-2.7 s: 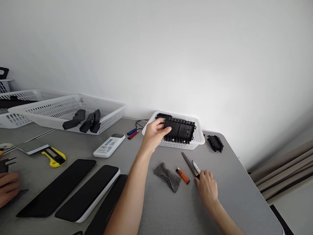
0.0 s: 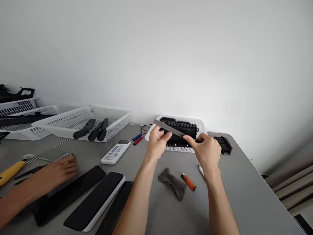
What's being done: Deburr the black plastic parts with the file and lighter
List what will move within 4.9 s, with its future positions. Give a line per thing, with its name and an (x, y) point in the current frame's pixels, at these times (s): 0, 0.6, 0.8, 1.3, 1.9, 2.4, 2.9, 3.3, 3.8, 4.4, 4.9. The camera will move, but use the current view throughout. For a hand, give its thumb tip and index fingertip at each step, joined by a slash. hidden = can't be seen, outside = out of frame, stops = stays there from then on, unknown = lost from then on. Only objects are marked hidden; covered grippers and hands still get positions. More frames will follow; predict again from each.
black rectangular plastic part: (180, 134) (180, 134) (180, 134) (179, 134) (178, 134) (179, 135) (185, 139) (178, 133) (177, 137) (181, 141) (178, 138)
flat file with black and yellow handle: (183, 136) (182, 136) (190, 134) (191, 134) (199, 130) (196, 130) (206, 123) (204, 127) (200, 128) (207, 127) (202, 126)
left hand: (176, 131)/(171, 124) (176, 132)/(170, 125) (176, 132)/(169, 126) (175, 131)/(168, 126) (175, 132)/(168, 126) (176, 132)/(168, 126) (180, 135)/(175, 131) (174, 131)/(168, 126) (176, 128)/(168, 125) (178, 132)/(176, 127) (176, 135)/(174, 129)
right hand: (186, 135)/(200, 147) (184, 135)/(199, 148) (192, 134)/(206, 147) (192, 133)/(207, 148) (200, 130)/(212, 145) (199, 130)/(209, 145) (190, 131)/(207, 128) (196, 130)/(198, 135) (190, 135)/(191, 140) (195, 134)/(197, 140) (196, 132)/(196, 137)

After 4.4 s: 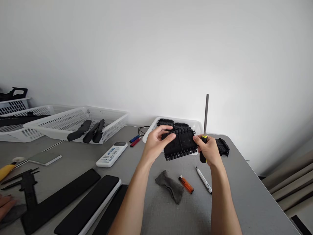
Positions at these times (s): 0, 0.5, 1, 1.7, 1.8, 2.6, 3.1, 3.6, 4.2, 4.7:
flat file with black and yellow handle: (205, 129) (200, 128) (191, 130) (184, 138) (183, 138) (182, 139) (184, 138) (186, 137) (181, 139) (181, 138)
right hand: (193, 136)/(195, 142) (194, 134)/(194, 138) (190, 133)/(191, 143) (187, 139)/(188, 151) (184, 139)/(187, 152) (183, 139)/(186, 154) (186, 138)/(190, 153) stops

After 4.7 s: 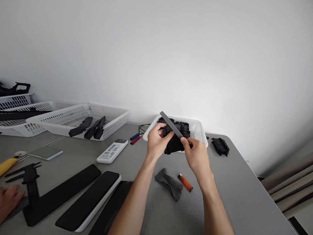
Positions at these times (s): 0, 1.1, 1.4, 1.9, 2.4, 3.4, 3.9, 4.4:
black rectangular plastic part: (174, 139) (174, 137) (177, 138) (181, 139) (176, 137) (178, 134) (177, 134) (175, 134)
flat file with black and yellow handle: (181, 137) (181, 137) (199, 131) (205, 131) (197, 132) (184, 139) (192, 137) (196, 135)
left hand: (175, 132)/(170, 127) (175, 132)/(170, 129) (178, 134)/(173, 131) (181, 138)/(178, 137) (171, 133)/(163, 130) (175, 134)/(172, 130) (173, 133)/(169, 125) (172, 133)/(167, 125)
right hand: (184, 138)/(190, 152) (184, 138)/(187, 152) (193, 132)/(195, 142) (191, 134)/(197, 137) (188, 138)/(193, 144) (185, 139)/(197, 148) (191, 137)/(204, 148) (196, 135)/(207, 147)

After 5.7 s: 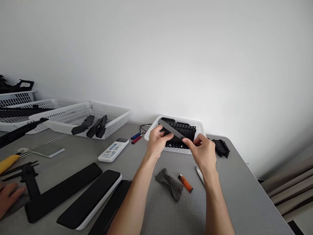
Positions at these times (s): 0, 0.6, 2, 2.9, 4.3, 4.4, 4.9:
black rectangular plastic part: (179, 135) (177, 135) (183, 140) (181, 137) (175, 138) stops
flat file with black and yellow handle: (183, 138) (189, 136) (207, 132) (202, 135) (183, 138) stops
left hand: (176, 134)/(172, 127) (173, 134)/(169, 126) (180, 138)/(176, 131) (178, 138)/(174, 129) (176, 138)/(173, 134) stops
right hand: (185, 138)/(197, 149) (191, 136)/(203, 148) (200, 133)/(205, 134) (194, 135)/(196, 140) (184, 139)/(181, 145) (187, 139)/(183, 144) (188, 137)/(184, 141)

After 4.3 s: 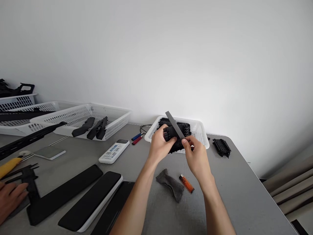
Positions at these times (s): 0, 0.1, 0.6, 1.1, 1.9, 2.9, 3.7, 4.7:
black rectangular plastic part: (175, 138) (175, 138) (175, 138) (175, 137) (176, 146) (183, 135) (178, 127) (180, 129)
flat file with black and yellow handle: (183, 138) (186, 137) (184, 137) (182, 137) (199, 137) (205, 132) (202, 131) (192, 140)
left hand: (176, 138)/(173, 134) (175, 138)/(172, 135) (175, 137)/(171, 135) (175, 138)/(174, 134) (173, 139)/(166, 140) (176, 132)/(176, 130) (172, 130)/(173, 121) (173, 132)/(174, 121)
right hand: (184, 140)/(181, 146) (187, 139)/(184, 144) (188, 138)/(185, 141) (184, 139)/(180, 145) (194, 134)/(191, 141) (197, 135)/(198, 129) (199, 136)/(194, 138) (192, 138)/(202, 150)

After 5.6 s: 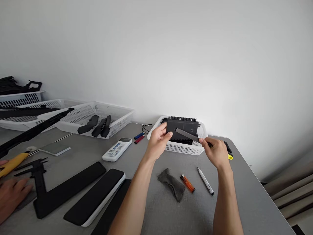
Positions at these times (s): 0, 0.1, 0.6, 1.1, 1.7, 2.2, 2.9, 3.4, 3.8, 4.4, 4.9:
black rectangular plastic part: (182, 129) (182, 129) (180, 130) (176, 130) (175, 130) (183, 135) (177, 135) stops
flat file with black and yellow handle: (200, 140) (202, 140) (203, 140) (201, 141) (209, 137) (206, 136) (201, 144) (197, 147) (198, 146) (203, 147) (209, 147)
left hand: (177, 132)/(177, 121) (177, 132)/(178, 122) (175, 129)/(176, 122) (171, 126)/(167, 126) (170, 126)/(166, 126) (181, 133)/(174, 121) (176, 136)/(170, 131) (173, 140)/(173, 135) (175, 139)/(175, 135) (175, 138)/(172, 133) (177, 136)/(171, 132)
right hand: (201, 139)/(207, 151) (201, 139)/(208, 151) (204, 139)/(210, 151) (201, 140)/(207, 151) (208, 136)/(208, 146) (192, 138)/(198, 142) (201, 142)/(210, 154) (195, 143)/(210, 156) (196, 143)/(210, 155) (199, 143)/(213, 156) (205, 143)/(218, 156)

